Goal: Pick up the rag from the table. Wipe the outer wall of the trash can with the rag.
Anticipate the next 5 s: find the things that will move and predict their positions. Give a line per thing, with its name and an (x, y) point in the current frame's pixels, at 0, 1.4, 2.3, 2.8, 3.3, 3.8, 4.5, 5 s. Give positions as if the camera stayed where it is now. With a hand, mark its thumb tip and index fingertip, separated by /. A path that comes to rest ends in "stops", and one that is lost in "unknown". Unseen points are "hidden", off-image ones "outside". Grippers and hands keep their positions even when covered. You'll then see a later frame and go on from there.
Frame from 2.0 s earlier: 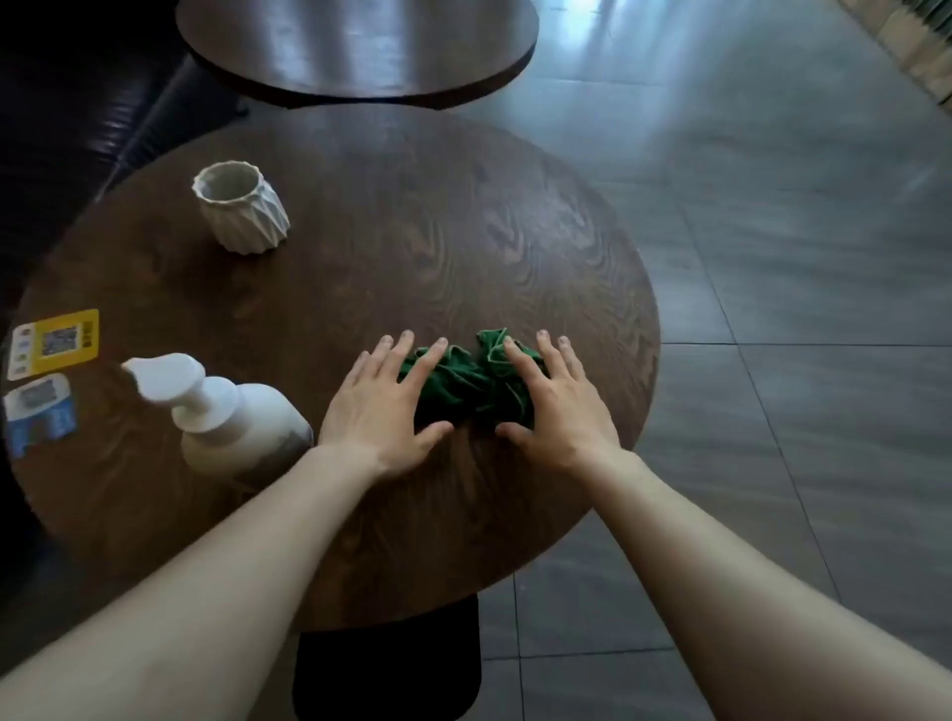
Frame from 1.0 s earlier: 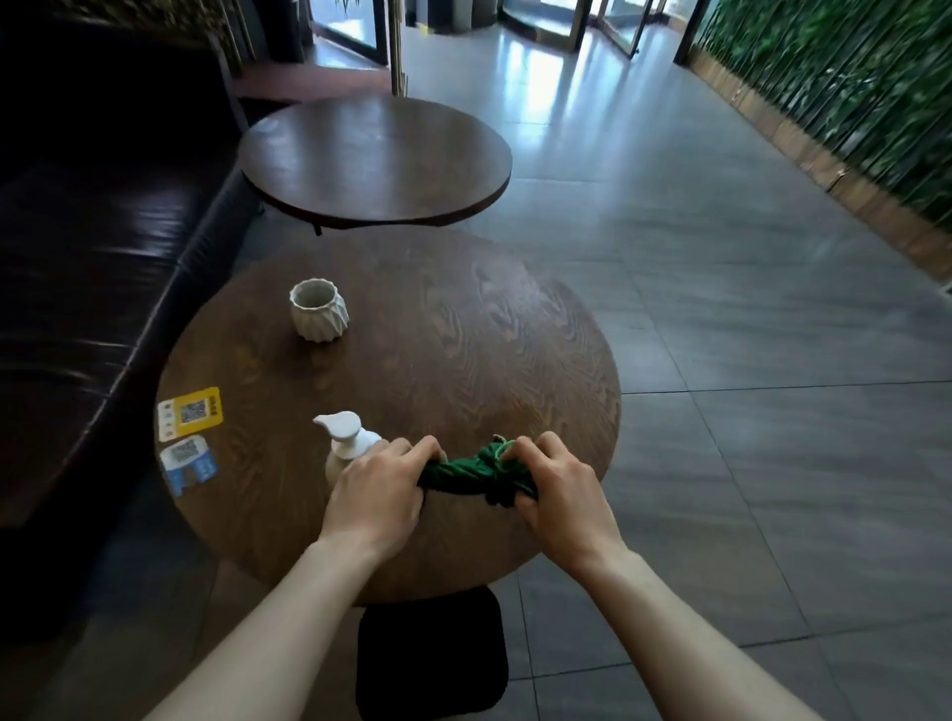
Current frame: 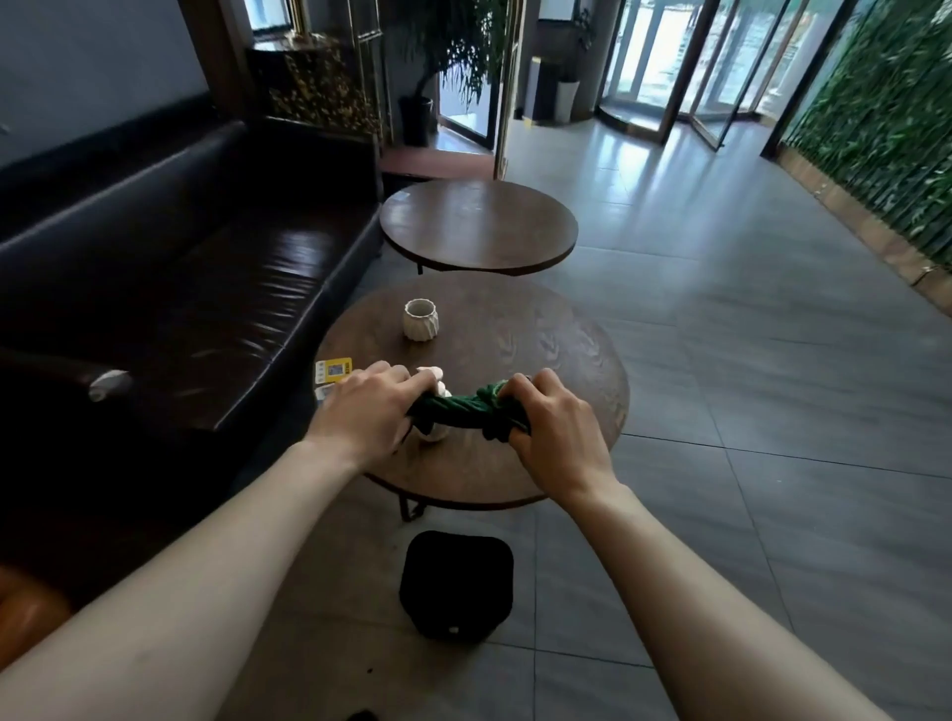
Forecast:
green rag: (469, 410) (464, 554) (456, 568) (459, 603) (497, 610) (510, 608) (461, 586) (470, 597)
black trash can: (457, 586) (457, 586) (457, 586) (457, 586) (457, 586) (459, 604) (445, 624) (446, 618)
left hand: (409, 410)/(435, 380) (419, 557)/(439, 541) (426, 572)/(439, 561) (449, 603)/(458, 592) (433, 627)/(438, 600) (441, 621)/(439, 616) (425, 616)/(431, 569) (424, 612)/(433, 567)
right hand: (507, 424)/(507, 393) (492, 570)/(489, 548) (478, 577)/(474, 560) (465, 619)/(467, 584) (492, 610)/(499, 597) (507, 613)/(512, 598) (449, 607)/(443, 588) (459, 631)/(452, 619)

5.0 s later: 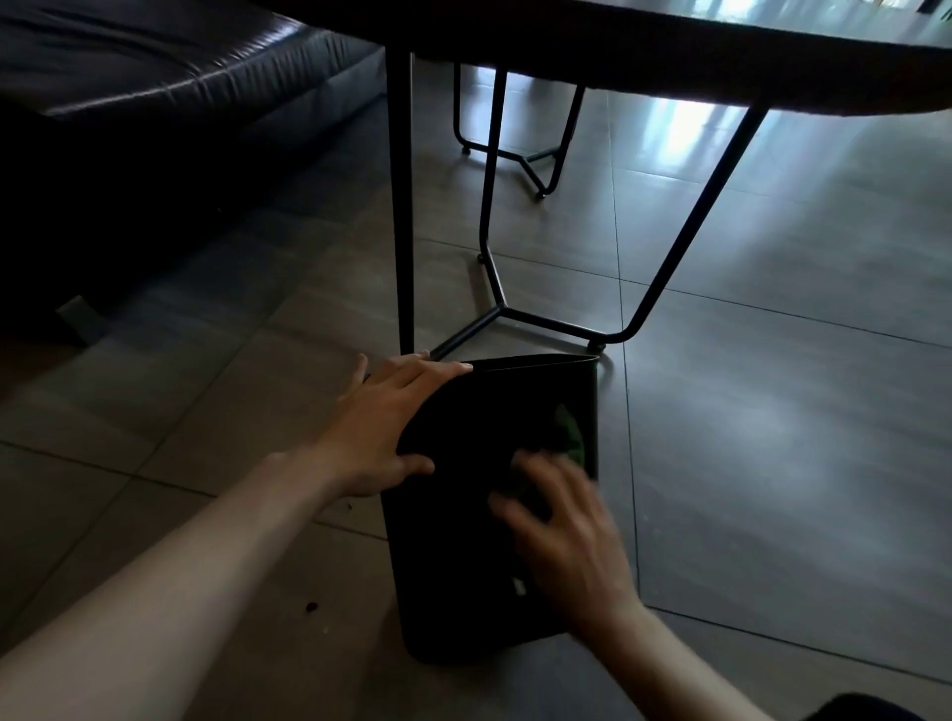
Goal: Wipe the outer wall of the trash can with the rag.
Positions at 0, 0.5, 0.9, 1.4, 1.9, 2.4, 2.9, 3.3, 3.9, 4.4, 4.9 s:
green rag: (547, 450) (547, 492) (577, 460) (575, 474) (580, 492) (607, 493) (571, 556) (583, 524) (544, 554) (527, 513) (547, 514)
black trash can: (479, 508) (485, 510) (485, 520) (483, 518) (483, 515) (490, 505) (492, 509) (492, 512) (495, 512) stops
left hand: (436, 468)/(468, 360) (444, 470)/(474, 365) (444, 468)/(480, 367) (445, 471)/(480, 366) (445, 469)/(481, 362) (443, 473)/(477, 364) (447, 474)/(485, 370) (447, 475)/(486, 371) (450, 478)/(489, 373) (446, 483)/(495, 379) (446, 485)/(495, 378)
right hand: (515, 524)/(502, 493) (519, 592)/(480, 564) (474, 519)/(453, 477) (492, 502)/(472, 456) (492, 528)/(472, 473) (587, 558)/(552, 529) (520, 628)/(499, 623) (523, 596)/(490, 576) (528, 609)/(498, 598) (489, 571)/(458, 550) (507, 583)/(476, 559)

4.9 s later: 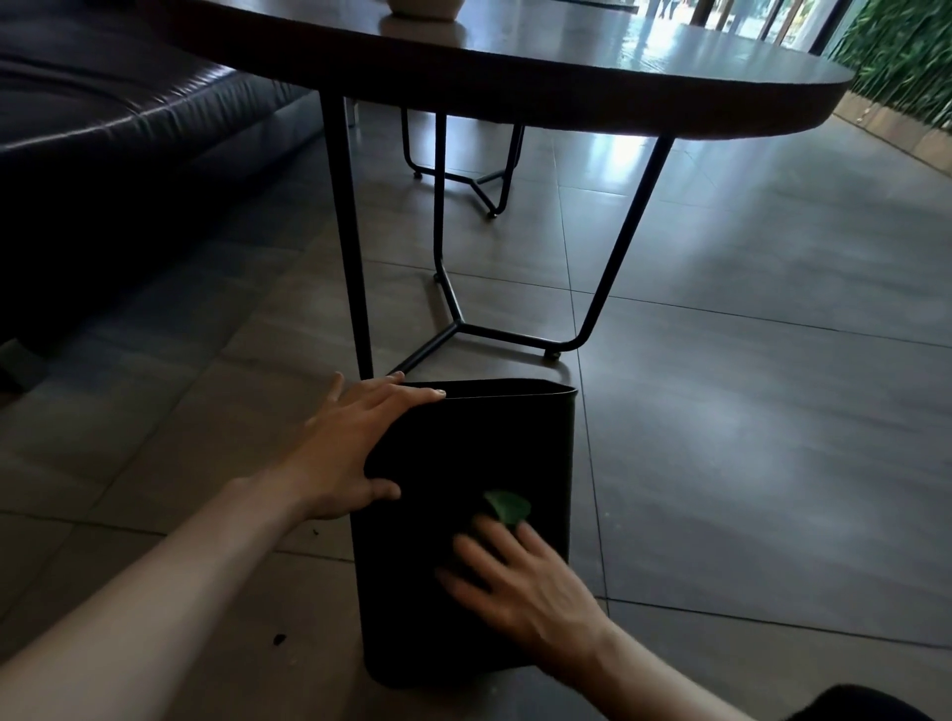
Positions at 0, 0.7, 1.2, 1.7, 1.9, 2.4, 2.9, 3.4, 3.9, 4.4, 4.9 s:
green rag: (503, 514) (532, 467) (589, 479) (620, 461) (592, 481) (603, 473) (473, 424) (455, 516) (486, 552) (465, 592) (479, 619)
black trash can: (458, 528) (459, 535) (465, 538) (426, 552) (421, 552) (468, 551) (447, 551) (430, 547) (423, 533) stops
left hand: (402, 494)/(442, 387) (402, 498)/(438, 389) (395, 501)/(435, 395) (323, 497)/(359, 409) (316, 494)/(355, 408) (434, 435)/(469, 365) (428, 418)/(445, 361) (410, 421)/(429, 362) (387, 422)/(407, 364) stops
right hand: (468, 586)/(437, 564) (486, 532)/(466, 500) (580, 489)/(587, 459) (574, 437)/(539, 396) (555, 443)/(545, 430) (535, 411)/(540, 405) (444, 436)/(460, 380) (448, 543)/(414, 511) (432, 621)/(388, 609) (455, 625)/(407, 626) (447, 683)/(399, 664)

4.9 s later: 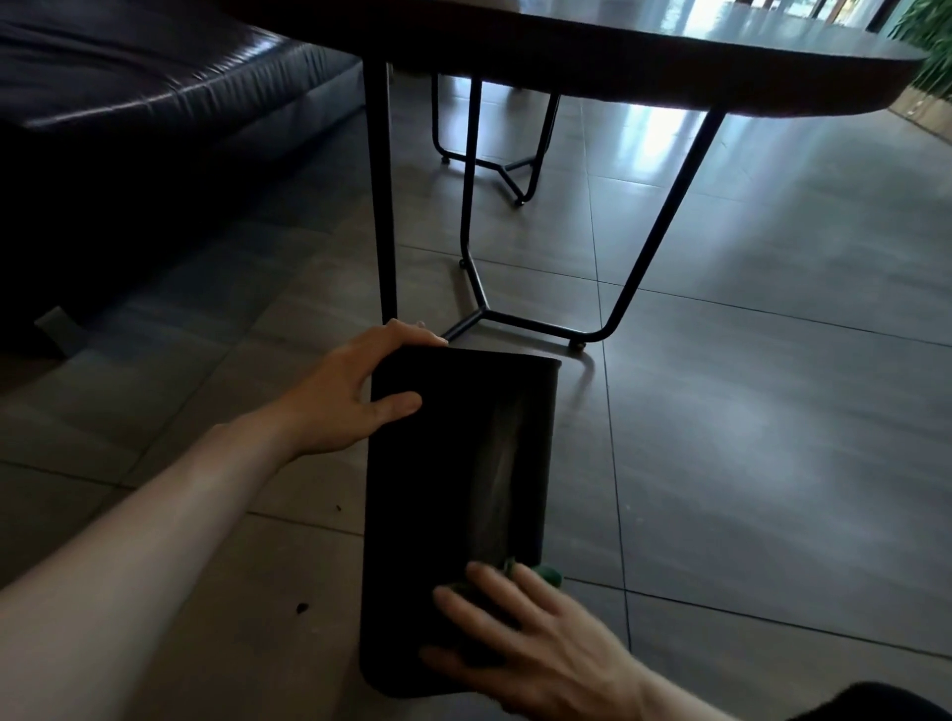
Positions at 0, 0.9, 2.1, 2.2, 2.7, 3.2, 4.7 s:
green rag: (506, 598) (508, 419) (498, 586) (482, 510) (481, 602) (606, 395) (479, 495)
black trash can: (455, 513) (447, 516) (442, 513) (441, 514) (442, 513) (427, 529) (435, 529)
left hand: (418, 400)/(439, 346) (404, 397)/(420, 345) (400, 400)/(415, 348) (397, 398)/(415, 347) (394, 401)/(411, 348) (370, 422)/(398, 371) (380, 428)/(395, 380)
right hand: (472, 658)/(425, 636) (488, 464)/(478, 435) (478, 625)/(455, 620) (489, 538)/(467, 521) (465, 627)/(441, 626) (578, 393)/(567, 330) (450, 550)/(425, 519)

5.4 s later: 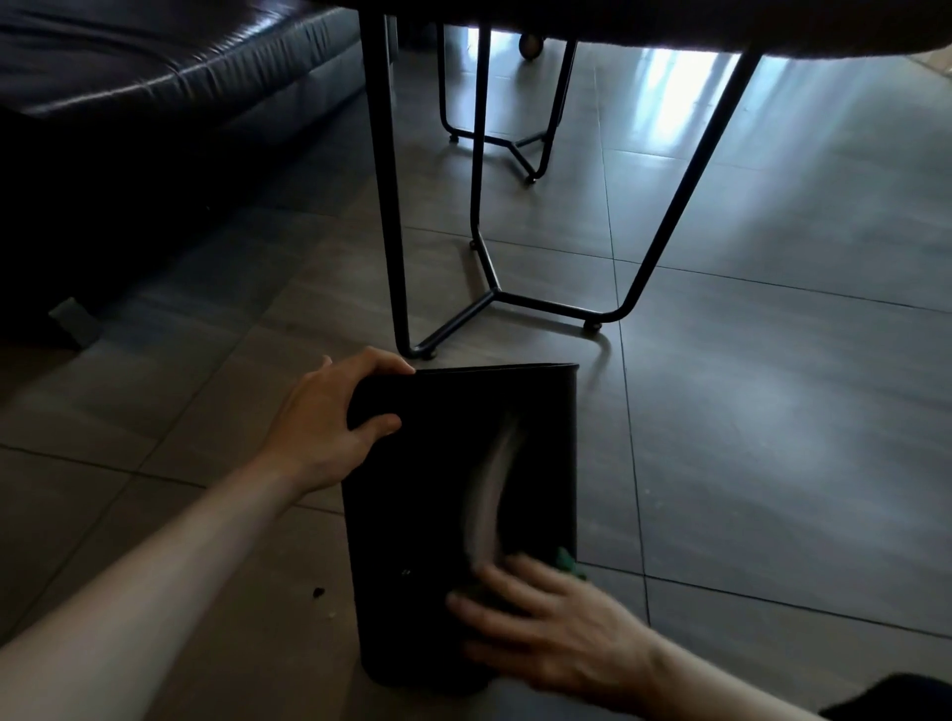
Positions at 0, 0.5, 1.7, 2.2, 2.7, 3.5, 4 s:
green rag: (521, 587) (519, 591) (513, 485) (518, 537) (513, 583) (541, 390) (562, 378)
left hand: (400, 420)/(410, 370) (405, 419)/(418, 371) (411, 419)/(430, 367) stops
right hand: (506, 639)/(462, 634) (489, 634)/(455, 636) (514, 516)/(491, 507) (504, 609)/(503, 610) (505, 618)/(479, 612) (536, 420)/(536, 377) (562, 396)/(561, 359)

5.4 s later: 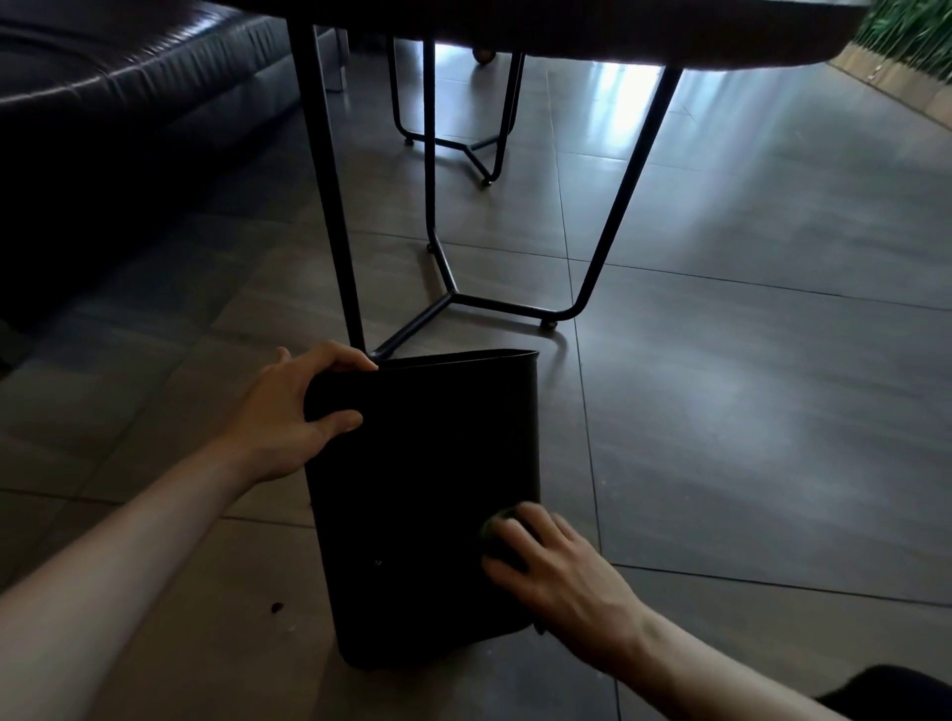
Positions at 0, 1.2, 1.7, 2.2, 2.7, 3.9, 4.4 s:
green rag: (503, 538) (584, 514) (589, 449) (459, 419) (476, 412) (499, 463) (494, 453)
black trash can: (427, 505) (368, 533) (459, 539) (458, 538) (461, 545) stops
left hand: (359, 418)/(373, 369) (271, 428)/(272, 395) (425, 463)/(463, 363) (415, 428)/(454, 344) (424, 438)/(462, 347) (420, 436)/(471, 350) (424, 433)/(474, 350)
right hand: (519, 604)/(491, 565) (497, 475)/(489, 457) (503, 380)/(507, 368) (461, 480)/(436, 429) (488, 451)/(463, 411) (464, 537)/(432, 501) (478, 508)/(444, 466)

